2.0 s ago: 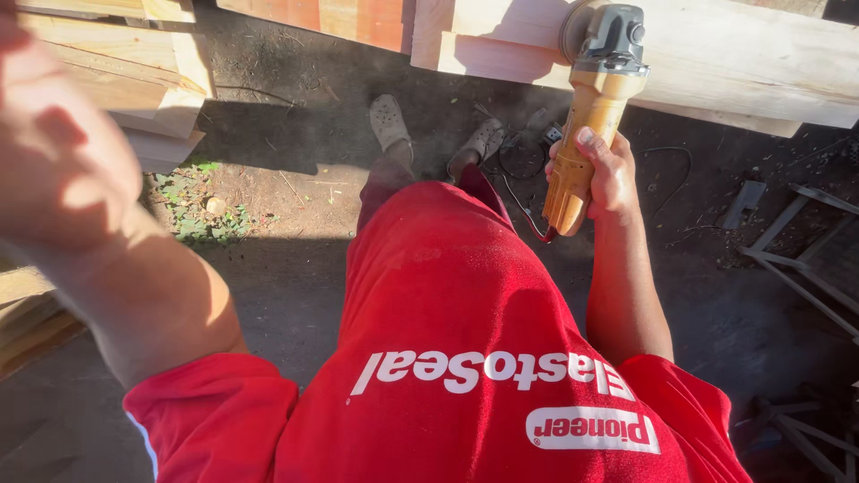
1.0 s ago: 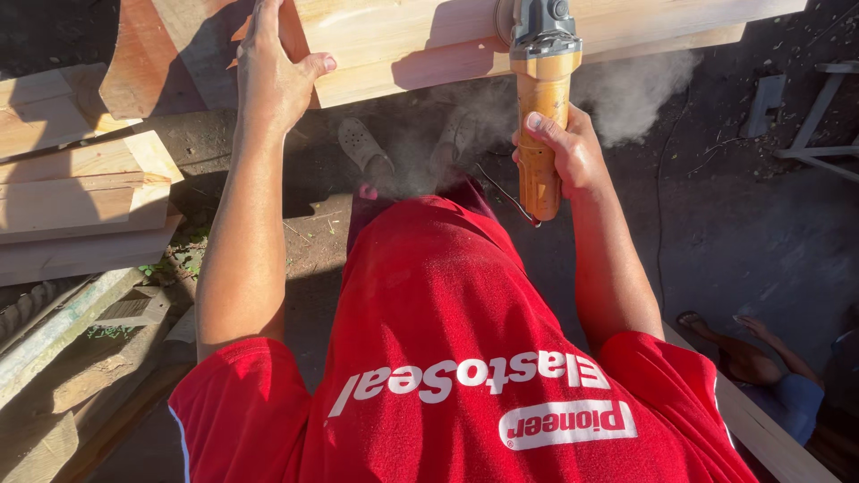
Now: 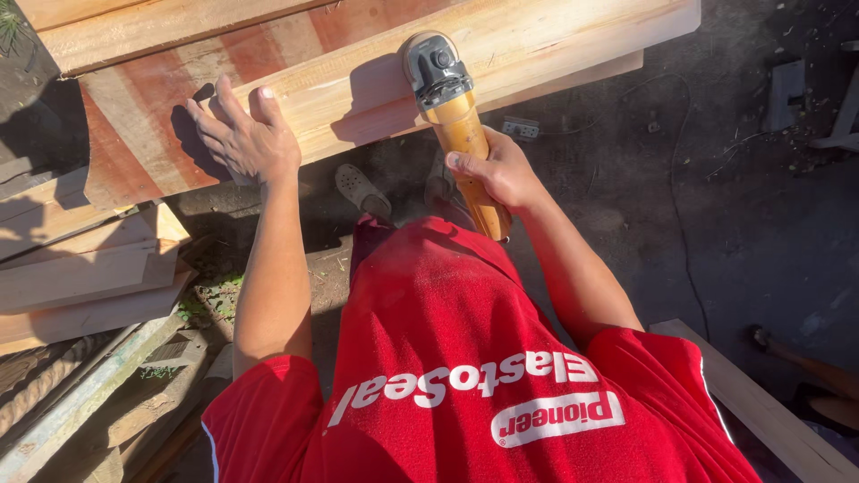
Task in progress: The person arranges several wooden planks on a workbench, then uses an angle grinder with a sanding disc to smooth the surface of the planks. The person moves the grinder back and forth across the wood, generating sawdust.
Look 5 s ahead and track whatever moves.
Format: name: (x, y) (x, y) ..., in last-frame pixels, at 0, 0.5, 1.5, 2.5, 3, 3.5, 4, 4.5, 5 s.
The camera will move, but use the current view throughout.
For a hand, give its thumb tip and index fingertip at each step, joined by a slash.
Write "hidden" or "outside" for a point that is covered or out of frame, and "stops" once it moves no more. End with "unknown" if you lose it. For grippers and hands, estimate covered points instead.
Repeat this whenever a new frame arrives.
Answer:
yellow angle grinder: (459, 131) (667, 88) (597, 106) (458, 104) (309, 161) (369, 152) (491, 110) (441, 117) (530, 98)
pale wooden plank with angled ends: (483, 54) (494, 52) (494, 53) (367, 71) (377, 73) (389, 60) (410, 64) (432, 60) (418, 61)
left hand: (265, 88)/(218, 72) (248, 88)/(205, 78) (242, 85)/(200, 77) (239, 103)/(201, 81) (212, 82)/(233, 80) (264, 114)/(196, 62) (259, 117)/(207, 65) (272, 102)/(174, 67) (277, 111)/(187, 67)
right hand: (456, 152)/(458, 142) (652, 93)/(636, 95) (589, 127)/(581, 120) (449, 131)/(449, 128) (308, 193)/(319, 175) (358, 176)/(370, 165) (479, 130)/(483, 125) (432, 139)/(436, 128) (515, 116)/(514, 112)

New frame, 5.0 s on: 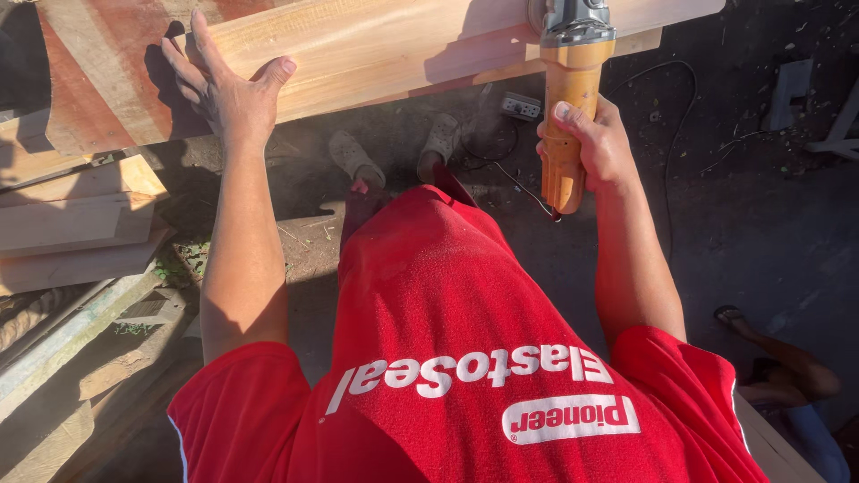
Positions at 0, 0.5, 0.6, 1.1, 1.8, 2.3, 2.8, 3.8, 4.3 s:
yellow angle grinder: (573, 89) (460, 105) (494, 106) (657, 81) (669, 54) (452, 104) (382, 126) (533, 81) (460, 115)
pale wooden plank with angled ends: (463, 34) (478, 32) (447, 41) (455, 40) (437, 28) (480, 16) (478, 33) (442, 43) (378, 60)
left hand: (288, 75)/(191, 14) (296, 80)/(197, 10) (294, 79)/(196, 10) (290, 78)/(194, 12) (276, 89)/(181, 35) (283, 112)/(213, 78) (326, 125)/(256, 77) (343, 142)/(307, 42) (273, 140)/(286, 65)
right hand: (556, 107)/(552, 102) (457, 135)/(459, 121) (486, 130)/(487, 119) (645, 79)/(632, 82) (651, 78)/(635, 76) (446, 137)/(446, 124) (372, 160)/(383, 141) (529, 95)/(519, 97) (451, 148)/(454, 135)

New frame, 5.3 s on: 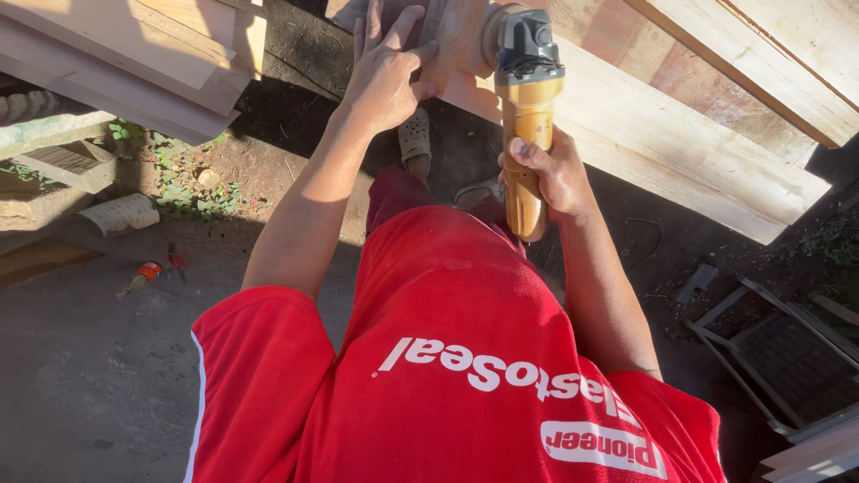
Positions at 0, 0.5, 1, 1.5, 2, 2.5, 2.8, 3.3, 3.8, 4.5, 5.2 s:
yellow angle grinder: (528, 118) (619, 150) (706, 183) (725, 179) (810, 221) (773, 191) (787, 204) (813, 236) (775, 220) (713, 174) (705, 154)
pale wooden plank with angled ends: (624, 123) (645, 121) (661, 112) (645, 111) (635, 106) (637, 100) (633, 104) (631, 103) (629, 99) (637, 98) (638, 90)
left hand: (430, 89)/(433, 46) (420, 79)/(417, 36) (504, 79)/(504, 14) (553, 122)/(564, 29) (556, 122)/(560, 32) (560, 115)/(553, 28) (561, 114)/(555, 25) (565, 116)/(564, 29) (558, 108)/(555, 16) (544, 122)/(558, 20) (546, 117)/(558, 14)
right hand: (515, 136)/(511, 128) (609, 167)/(596, 161) (693, 190)/(670, 187) (715, 188)/(695, 182) (810, 220)/(782, 215) (771, 202)/(749, 198) (782, 209)/(759, 204) (812, 233)/(786, 229) (770, 232)/(748, 222) (709, 191)/(689, 183) (699, 173)/(686, 164)

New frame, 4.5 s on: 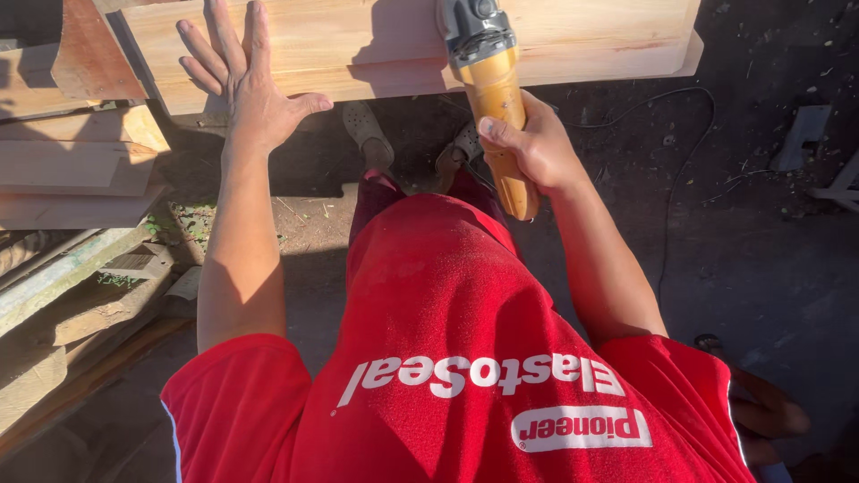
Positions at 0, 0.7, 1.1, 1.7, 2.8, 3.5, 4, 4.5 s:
yellow angle grinder: (493, 97) (467, 80) (627, 72) (571, 87) (508, 143) (563, 140) (392, 152) (475, 128)
pale wooden plank with angled ends: (409, 38) (406, 28) (396, 34) (408, 33) (435, 73) (464, 106) (505, 61) (509, 54)
left hand: (324, 115)/(248, 16) (326, 109)/(246, 10) (320, 109)/(241, 12) (320, 106)/(240, 5) (339, 127)/(277, 42) (305, 149)/(237, 47) (292, 130)/(257, 60) (304, 129)/(256, 55)
right hand: (483, 123)/(487, 113) (460, 108)/(465, 97) (608, 78)/(597, 81) (567, 101)/(560, 100) (495, 160)/(493, 149) (555, 137)/(535, 143) (392, 186)/(400, 165) (462, 157)/(463, 144)

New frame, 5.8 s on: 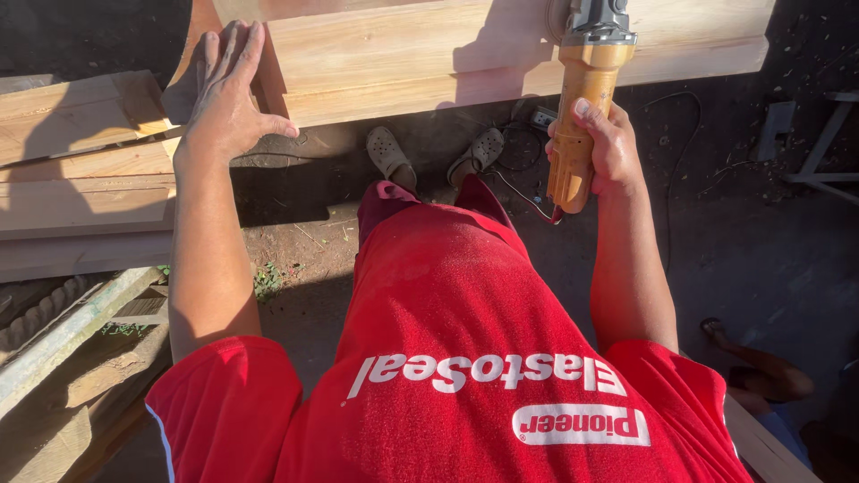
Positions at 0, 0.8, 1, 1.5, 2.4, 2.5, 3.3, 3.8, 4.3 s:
yellow angle grinder: (588, 91) (623, 71) (687, 65) (614, 76) (613, 54) (578, 48) (527, 104) (384, 111) (584, 84)
pale wooden plank with angled ends: (517, 43) (471, 33) (472, 31) (478, 27) (472, 27) (475, 25) (521, 42) (528, 50) (534, 28)
left hand: (297, 144)/(256, 29) (409, 82)/(355, 5) (407, 70)/(352, 8) (402, 61)/(342, 3) (396, 63)/(336, 9) (395, 67)/(336, 10) (339, 117)/(287, 26) (278, 117)/(260, 59) (420, 77)/outside
right hand: (579, 103)/(568, 107) (619, 92)/(605, 87) (680, 78)/(661, 80) (610, 103)/(602, 97) (603, 70)/(593, 69) (573, 73)/(566, 68) (519, 129)/(514, 118) (382, 147)/(388, 127) (578, 99)/(567, 99)

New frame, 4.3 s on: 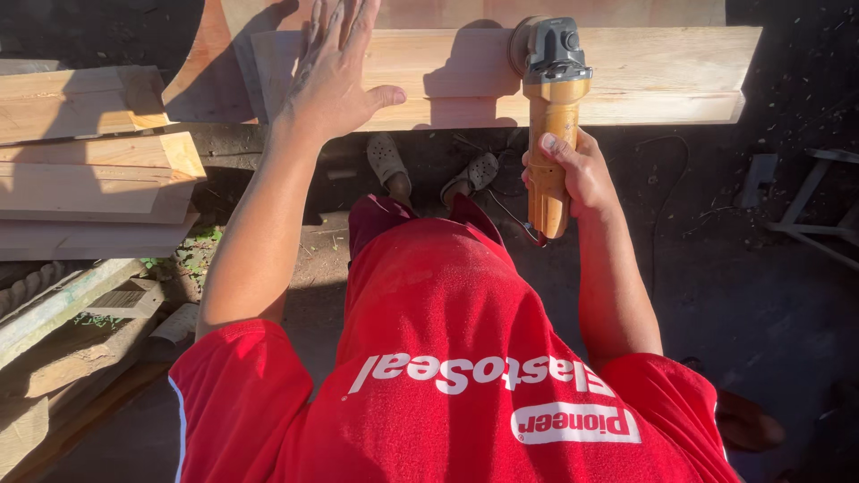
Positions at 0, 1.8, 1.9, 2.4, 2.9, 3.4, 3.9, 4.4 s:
yellow angle grinder: (553, 121) (620, 180) (570, 170) (354, 163) (379, 168) (364, 165) (364, 158) (506, 161)
pale wooden plank with angled ends: (510, 64) (503, 59) (490, 58) (490, 70) (470, 79) (470, 70) (470, 73) (475, 54)
left hand: (400, 98)/outside (271, 108)/(223, 77) (279, 111)/(239, 83) (304, 88)/(278, 59) (307, 93)/(250, 47) (310, 89)/(259, 46) (297, 98)/(242, 41) (285, 90)/(242, 58)
right hand: (546, 134)/(538, 133) (597, 230)/(588, 183) (560, 228)/(545, 181) (355, 214)/(358, 178) (368, 214)/(377, 178) (353, 208)/(363, 177) (354, 202)/(368, 172) (486, 195)/(488, 171)

